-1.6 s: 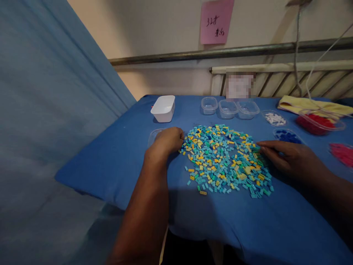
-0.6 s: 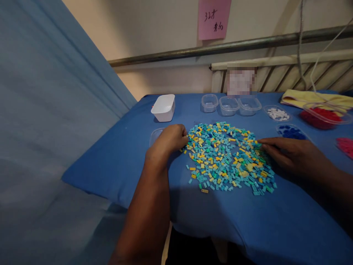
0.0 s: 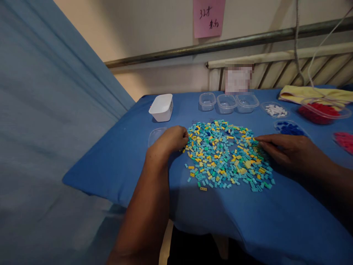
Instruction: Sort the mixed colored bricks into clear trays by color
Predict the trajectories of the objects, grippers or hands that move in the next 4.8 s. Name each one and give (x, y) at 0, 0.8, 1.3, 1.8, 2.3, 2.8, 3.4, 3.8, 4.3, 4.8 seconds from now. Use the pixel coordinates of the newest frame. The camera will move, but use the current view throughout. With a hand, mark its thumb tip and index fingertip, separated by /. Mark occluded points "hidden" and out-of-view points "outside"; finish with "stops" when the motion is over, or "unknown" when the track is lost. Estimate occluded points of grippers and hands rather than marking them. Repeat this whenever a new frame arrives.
left hand: (184, 141)/(186, 143) (214, 140)/(213, 139) (245, 145)/(242, 144) (242, 141)/(242, 139) (245, 142)/(243, 142) (179, 141)/(181, 142) (180, 147)/(183, 147) (200, 131)/(198, 132) (226, 139)/(223, 140) (193, 138)/(196, 139)
right hand: (261, 146)/(252, 143) (251, 150)/(243, 144) (245, 148)/(240, 144) (242, 148)/(237, 144) (247, 145)/(241, 145) (297, 123)/(299, 126) (289, 127)/(287, 125) (262, 139)/(254, 136) (255, 144)/(246, 142) (292, 128)/(289, 125)

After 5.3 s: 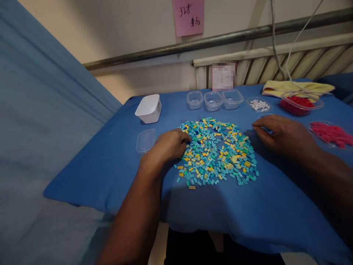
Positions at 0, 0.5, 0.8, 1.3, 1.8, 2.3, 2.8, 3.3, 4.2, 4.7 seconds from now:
left hand: (182, 144)/(191, 142) (189, 142)/(192, 141) (198, 142)/(201, 142) (200, 143)/(202, 141) (228, 148)/(222, 140) (199, 125)/(198, 123) (184, 129)/(186, 128) (184, 131)/(185, 131) (195, 132)/(199, 133) (192, 133)/(195, 131)
right hand: (256, 129)/(250, 128) (247, 136)/(243, 136) (243, 140)/(237, 140) (238, 142)/(233, 142) (228, 150)/(219, 144) (242, 136)/(240, 135) (276, 120)/(275, 117) (281, 117)/(279, 114) (249, 133)/(243, 133) (248, 136)/(241, 135)

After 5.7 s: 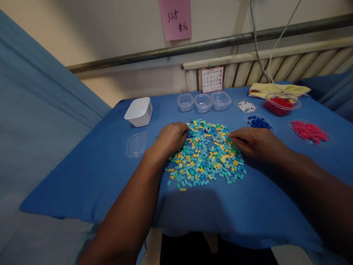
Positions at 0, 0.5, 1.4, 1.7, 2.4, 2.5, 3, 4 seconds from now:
left hand: (185, 134)/(188, 132) (184, 138)/(191, 136) (185, 138)/(193, 139) (187, 138)/(192, 139) (221, 138)/(220, 137) (217, 136)/(216, 135) (223, 138)/(221, 133) (236, 171)/(237, 172)
right hand: (233, 140)/(228, 141) (233, 142)/(228, 143) (232, 143)/(227, 143) (232, 142)/(228, 143) (223, 143)/(214, 139) (226, 139)/(218, 135) (223, 143)/(216, 140) (263, 120)/(257, 116)

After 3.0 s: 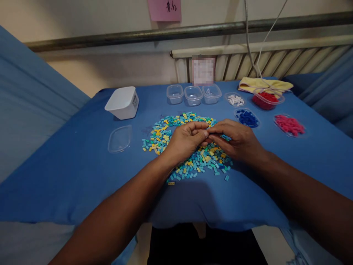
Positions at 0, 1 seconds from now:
left hand: (212, 133)/(210, 128) (224, 165)/(224, 165)
right hand: (212, 137)/(205, 135) (250, 115)/(245, 111)

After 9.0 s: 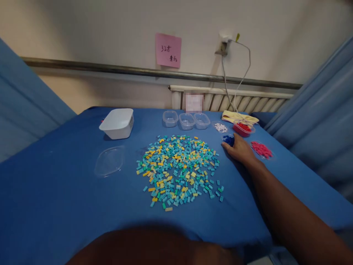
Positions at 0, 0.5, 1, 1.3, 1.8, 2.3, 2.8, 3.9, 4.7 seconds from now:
clear plastic lid: (110, 161) (110, 161) (110, 161) (110, 161) (110, 161) (114, 163) (115, 162) (193, 209) (234, 161)
pile of teal and yellow bricks: (178, 169) (178, 169) (177, 168) (177, 170) (177, 170) (175, 170) (179, 161) stops
right hand: (224, 142)/(233, 134) (227, 141)/(235, 132) (195, 163)/(190, 147) (198, 163)/(199, 150) (178, 166)/(176, 151) (178, 197)/(174, 168) (150, 208)/(143, 201) (209, 240)/(200, 228) (245, 167)/(239, 162)

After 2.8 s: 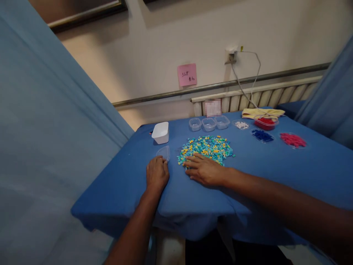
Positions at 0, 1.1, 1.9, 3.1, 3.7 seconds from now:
clear plastic lid: (163, 155) (219, 177) (255, 148) (250, 143) (246, 140)
left hand: (165, 162)/(166, 162) (217, 199)/(223, 197) (185, 181)/(186, 174) (221, 175)/(222, 161) (220, 160)/(216, 147)
right hand: (190, 180)/(185, 177) (234, 197)/(227, 190) (266, 151)/(262, 149) (256, 156)/(249, 152) (251, 151)/(244, 149)

